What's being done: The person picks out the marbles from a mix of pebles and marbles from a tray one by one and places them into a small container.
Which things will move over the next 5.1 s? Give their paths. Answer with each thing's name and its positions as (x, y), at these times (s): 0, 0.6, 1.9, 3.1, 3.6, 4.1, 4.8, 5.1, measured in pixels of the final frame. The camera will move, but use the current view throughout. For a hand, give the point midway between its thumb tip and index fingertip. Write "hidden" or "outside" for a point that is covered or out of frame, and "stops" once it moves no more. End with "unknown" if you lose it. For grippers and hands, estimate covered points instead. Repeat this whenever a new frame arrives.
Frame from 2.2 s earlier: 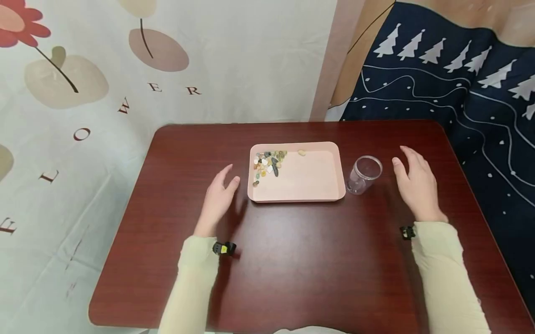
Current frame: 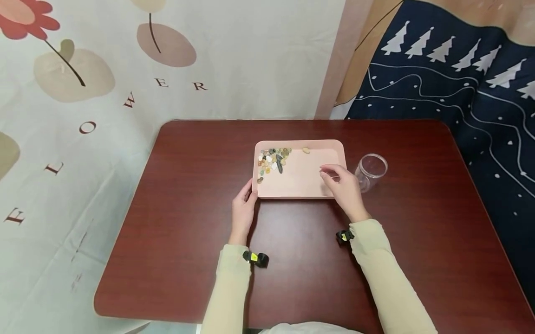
right hand: (314, 171) (305, 164) (288, 139) (282, 149) (283, 150) (281, 155) (282, 159) (287, 158)

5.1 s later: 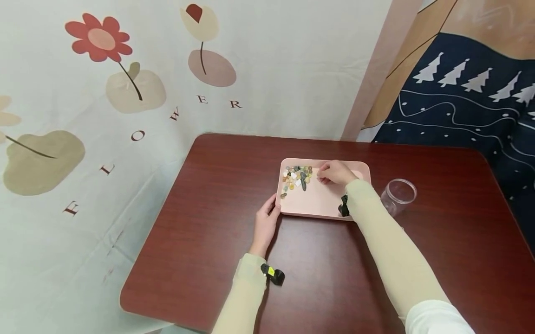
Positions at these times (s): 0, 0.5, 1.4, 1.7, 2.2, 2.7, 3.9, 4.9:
yellow-green marble: (318, 174) (321, 170) (332, 175) (343, 180) (362, 184) (374, 182) (414, 181) (419, 183)
right hand: (312, 175) (315, 167) (324, 171) (335, 181) (354, 184) (365, 182) (408, 181) (414, 182)

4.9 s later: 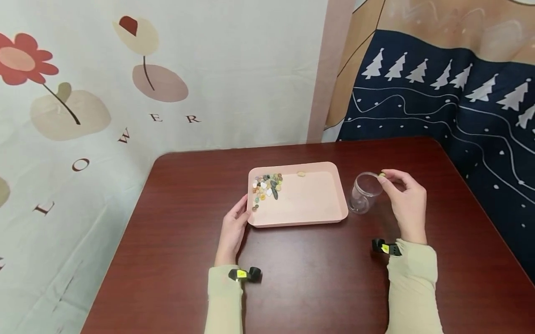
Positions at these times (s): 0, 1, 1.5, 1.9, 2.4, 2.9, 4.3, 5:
left hand: (242, 203) (241, 198) stops
right hand: (377, 174) (373, 181) (373, 180) (373, 180) (373, 180) (373, 180) (372, 172) (350, 172)

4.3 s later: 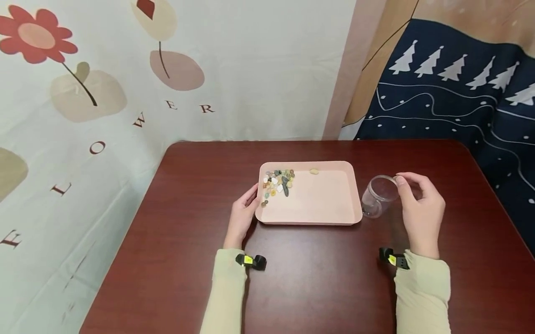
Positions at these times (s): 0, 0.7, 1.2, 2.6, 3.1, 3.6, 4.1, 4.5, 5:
right hand: (393, 176) (369, 175) (338, 169) (269, 193) (261, 199) (260, 205) (256, 210) (254, 212) (259, 209)

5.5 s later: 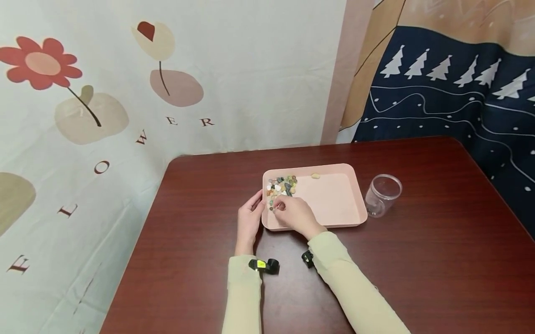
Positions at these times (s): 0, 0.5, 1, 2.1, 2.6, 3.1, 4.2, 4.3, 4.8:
dark olive marble: (275, 208) (285, 207) (295, 200) (314, 192) (320, 190) (328, 186) (342, 181) (344, 181) (358, 177)
right hand: (268, 210) (277, 209) (288, 202) (306, 193) (312, 192) (321, 188) (335, 182) (337, 181) (351, 176)

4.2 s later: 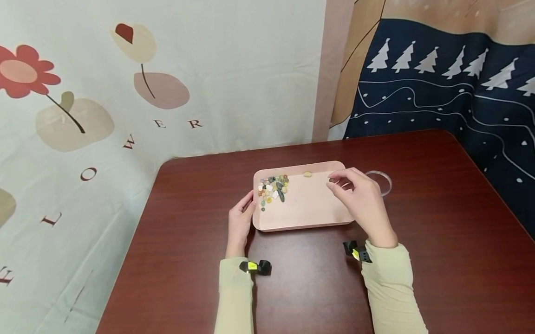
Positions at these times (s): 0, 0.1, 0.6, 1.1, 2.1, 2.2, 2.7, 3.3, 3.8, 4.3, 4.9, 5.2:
dark olive marble: (329, 180) (331, 180) (345, 175) (357, 171) (375, 167) (376, 166) (379, 166) (385, 168) (384, 168) (384, 170) stops
right hand: (322, 181) (324, 180) (338, 175) (350, 170) (370, 167) (372, 165) (376, 166) (380, 166) (379, 168) stops

